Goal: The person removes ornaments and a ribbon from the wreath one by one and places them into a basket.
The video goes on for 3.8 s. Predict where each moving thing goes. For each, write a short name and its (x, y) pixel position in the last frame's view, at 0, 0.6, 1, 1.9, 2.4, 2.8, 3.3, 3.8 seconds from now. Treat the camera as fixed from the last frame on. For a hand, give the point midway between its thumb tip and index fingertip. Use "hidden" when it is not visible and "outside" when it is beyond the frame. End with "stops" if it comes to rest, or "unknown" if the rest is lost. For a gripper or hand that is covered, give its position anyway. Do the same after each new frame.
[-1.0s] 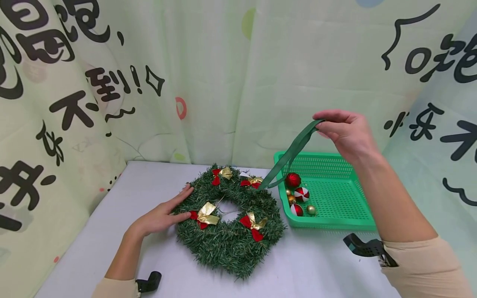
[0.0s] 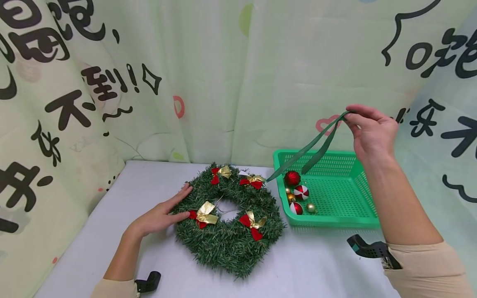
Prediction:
green ribbon: (321, 141) (314, 160) (304, 171) (283, 180) (280, 179) (282, 182) (291, 187) (300, 192)
right hand: (351, 110) (337, 131) (319, 146) (291, 176) (289, 180) (290, 183) (300, 186) (310, 191)

